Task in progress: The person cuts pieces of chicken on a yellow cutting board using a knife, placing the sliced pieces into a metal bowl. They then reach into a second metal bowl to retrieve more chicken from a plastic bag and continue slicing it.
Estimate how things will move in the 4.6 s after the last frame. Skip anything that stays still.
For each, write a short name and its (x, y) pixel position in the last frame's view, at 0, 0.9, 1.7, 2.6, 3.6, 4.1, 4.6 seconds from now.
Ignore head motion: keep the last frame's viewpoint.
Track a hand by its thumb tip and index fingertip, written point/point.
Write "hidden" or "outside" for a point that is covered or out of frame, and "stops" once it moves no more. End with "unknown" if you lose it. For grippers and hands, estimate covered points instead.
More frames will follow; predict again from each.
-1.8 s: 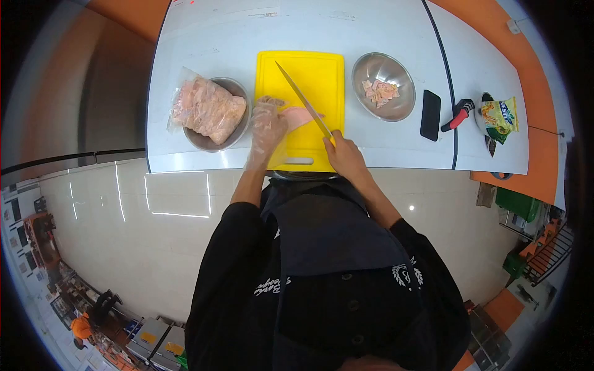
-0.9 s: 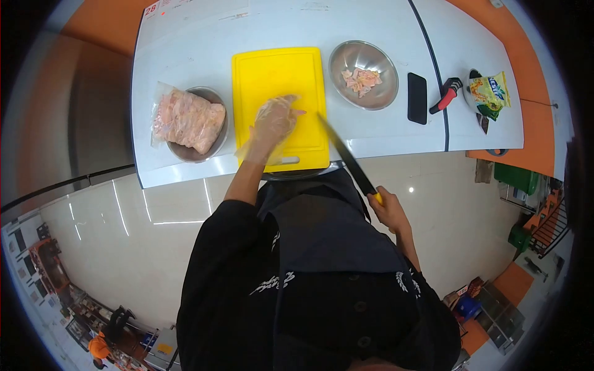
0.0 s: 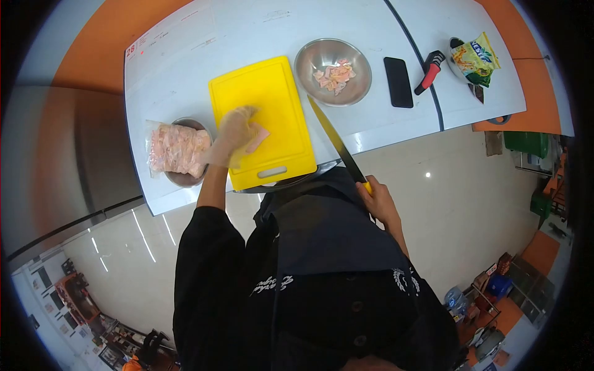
yellow-handled knife: (343, 152) (307, 140) (309, 133) (279, 125) (324, 159) (345, 151) (353, 147)
small raw chicken strip: (255, 138) (242, 126) (249, 111) (242, 132) (249, 123) (241, 133) (252, 134)
left hand: (256, 124)/(256, 109) (233, 134)/(226, 132) (244, 101)/(244, 98) (237, 136)/(233, 132) (260, 113)/(249, 114) (294, 91)/(287, 79) (248, 119)/(246, 108)
right hand: (358, 184)/(364, 185) (327, 168)/(334, 164) (326, 162)/(333, 160) (299, 151)/(308, 148) (343, 186)/(354, 188) (359, 183)/(365, 186) (362, 180)/(367, 183)

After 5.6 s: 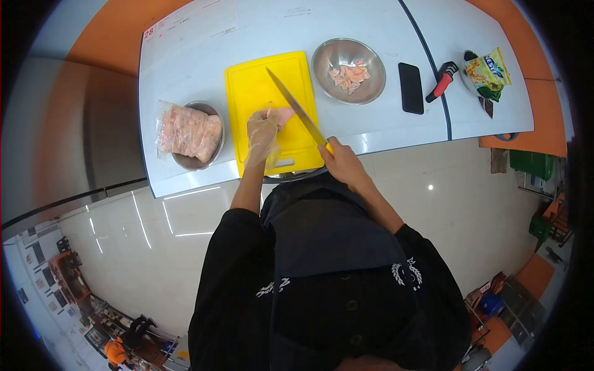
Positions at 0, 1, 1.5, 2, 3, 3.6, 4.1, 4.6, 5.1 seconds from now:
yellow-handled knife: (303, 118) (285, 116) (300, 155) (298, 149) (298, 131) (284, 135) (267, 133) (270, 157) (297, 201)
small raw chicken strip: (281, 116) (269, 124) (267, 125) (265, 127) (266, 131) (261, 127) (259, 126) stops
left hand: (276, 111)/(276, 115) (267, 120)/(264, 118) (268, 117)/(265, 116) (271, 120)/(268, 110) (270, 125)/(267, 111) (256, 127)/(256, 119) (258, 119)/(258, 117) (258, 115)/(256, 114) (261, 125)/(258, 116)
right hand: (321, 149)/(329, 148) (295, 148)/(305, 148) (310, 189)/(320, 190) (305, 181)/(316, 182) (306, 166)/(316, 167) (287, 168)/(296, 166) (260, 157)/(269, 157) (267, 187)/(274, 185) (307, 232)/(315, 235)

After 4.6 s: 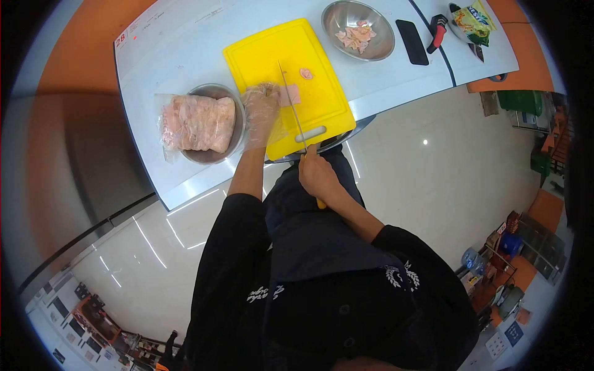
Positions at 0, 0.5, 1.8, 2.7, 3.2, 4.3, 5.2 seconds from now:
yellow-handled knife: (300, 128) (342, 167) (349, 115) (368, 92) (358, 91) (323, 91) (317, 86)
small raw chicken strip: (285, 96) (282, 96) (284, 104) (308, 79) hidden hidden hidden
left hand: (275, 87)/(270, 87) (281, 96)/(275, 88) (293, 106)/(275, 89) (312, 76)/(311, 77) (333, 38)/(312, 18) (164, 131)/(165, 126) (143, 132)/(143, 131)
right hand: (305, 161)/(311, 157) (363, 197)/(368, 199) (376, 120)/(381, 123) (399, 108)/(401, 110) (388, 105)/(392, 105) (344, 117)/(348, 120) (336, 112)/(339, 116)

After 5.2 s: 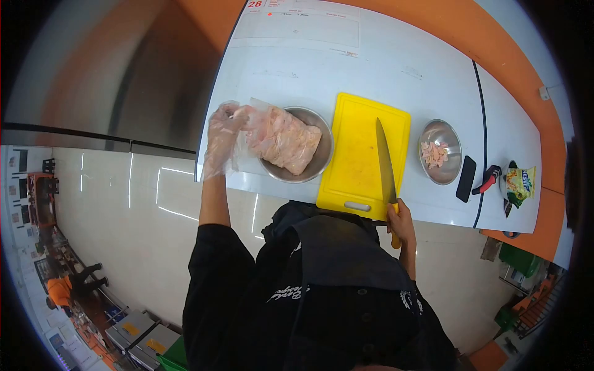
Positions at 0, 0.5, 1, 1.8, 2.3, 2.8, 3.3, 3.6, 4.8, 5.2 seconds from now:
yellow-handled knife: (388, 176) (386, 172) (377, 172) (395, 180) (395, 177) (388, 177) (386, 175) (385, 175) (402, 185) (399, 185)
broad raw chicken piece: (243, 116) (372, 153) (362, 150) (374, 157) (373, 160) (364, 163) (365, 164) (363, 165) (380, 150) (364, 147)
left hand: (247, 112)/(245, 110) (375, 146)/(374, 147) (357, 150)/(363, 141) (380, 156)/(375, 153) (371, 148)/(373, 152) (356, 156)/(354, 151) (361, 166)/(360, 160) (349, 183)/(349, 177) (378, 154)/(365, 157) (350, 142)/(348, 140)
right hand: (389, 204)/(388, 208) (385, 205)/(386, 203) (384, 201)/(386, 201) (401, 207)/(402, 205) (404, 206)/(405, 206) (399, 207)/(401, 205) (398, 206)/(400, 204) (398, 205)/(400, 203) (412, 214)/(413, 214) (410, 214)/(412, 213)

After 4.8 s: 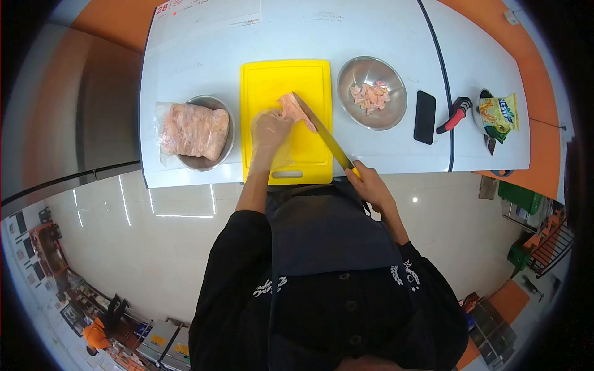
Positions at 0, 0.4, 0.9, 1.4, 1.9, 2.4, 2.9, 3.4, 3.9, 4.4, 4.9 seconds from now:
yellow-handled knife: (329, 141) (327, 141) (325, 144) (324, 141) (325, 139) (324, 137) (321, 138) (307, 137) (306, 135) (305, 135) (300, 128)
broad raw chicken piece: (294, 109) (286, 110) (285, 116) (284, 111) (284, 109) (283, 108) (288, 123) (290, 124) (288, 124) (282, 121) (282, 123)
left hand: (291, 115)/(280, 121) (268, 110)/(265, 108) (265, 103)/(256, 95) (265, 107)/(256, 100) (283, 123)/(286, 114) (284, 128)/(290, 117) (298, 160)/(303, 148) (278, 123)/(270, 130) (272, 112)/(256, 101) (269, 98)/(265, 97) (265, 130)/(263, 126)
right hand: (347, 171)/(353, 170) (346, 172)/(352, 169) (344, 173)/(350, 172) (340, 171)/(345, 168) (343, 166)/(350, 166) (341, 165)/(349, 165) (339, 166)/(346, 167) (321, 169)/(328, 168) (319, 165)/(326, 165) (318, 166)/(326, 164) (317, 160)/(325, 157)

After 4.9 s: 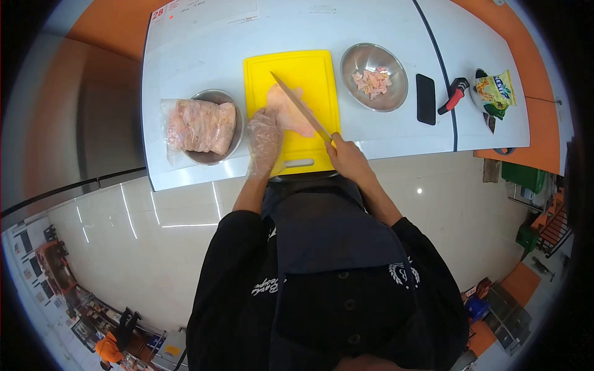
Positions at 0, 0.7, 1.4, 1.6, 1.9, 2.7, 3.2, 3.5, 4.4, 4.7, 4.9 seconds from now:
yellow-handled knife: (308, 115) (285, 98) (313, 160) (329, 185) (341, 156) (352, 139) (356, 131) (363, 117) (299, 91) (301, 96) (321, 123)
broad raw chicken piece: (290, 111) (287, 107) (296, 113) (296, 111) (294, 110) (305, 116) (309, 120) (316, 95) (300, 102) stops
left hand: (273, 119)/(271, 115) (273, 93)/(266, 99) (274, 88)/(272, 93) (276, 100)/(266, 97) (280, 114)/(273, 116) (301, 93)/(294, 87) (304, 101)/(303, 102) (297, 90)/(302, 87) (292, 101)/(289, 100) stops
right hand: (328, 145)/(334, 142) (292, 124)/(301, 123) (326, 202)/(335, 204) (343, 217)/(352, 220) (351, 189)/(358, 194) (368, 168)/(373, 167) (370, 162)/(373, 169) (372, 152)/(376, 161) (314, 119)/(322, 117) (318, 126)/(325, 126) (338, 152)/(345, 152)

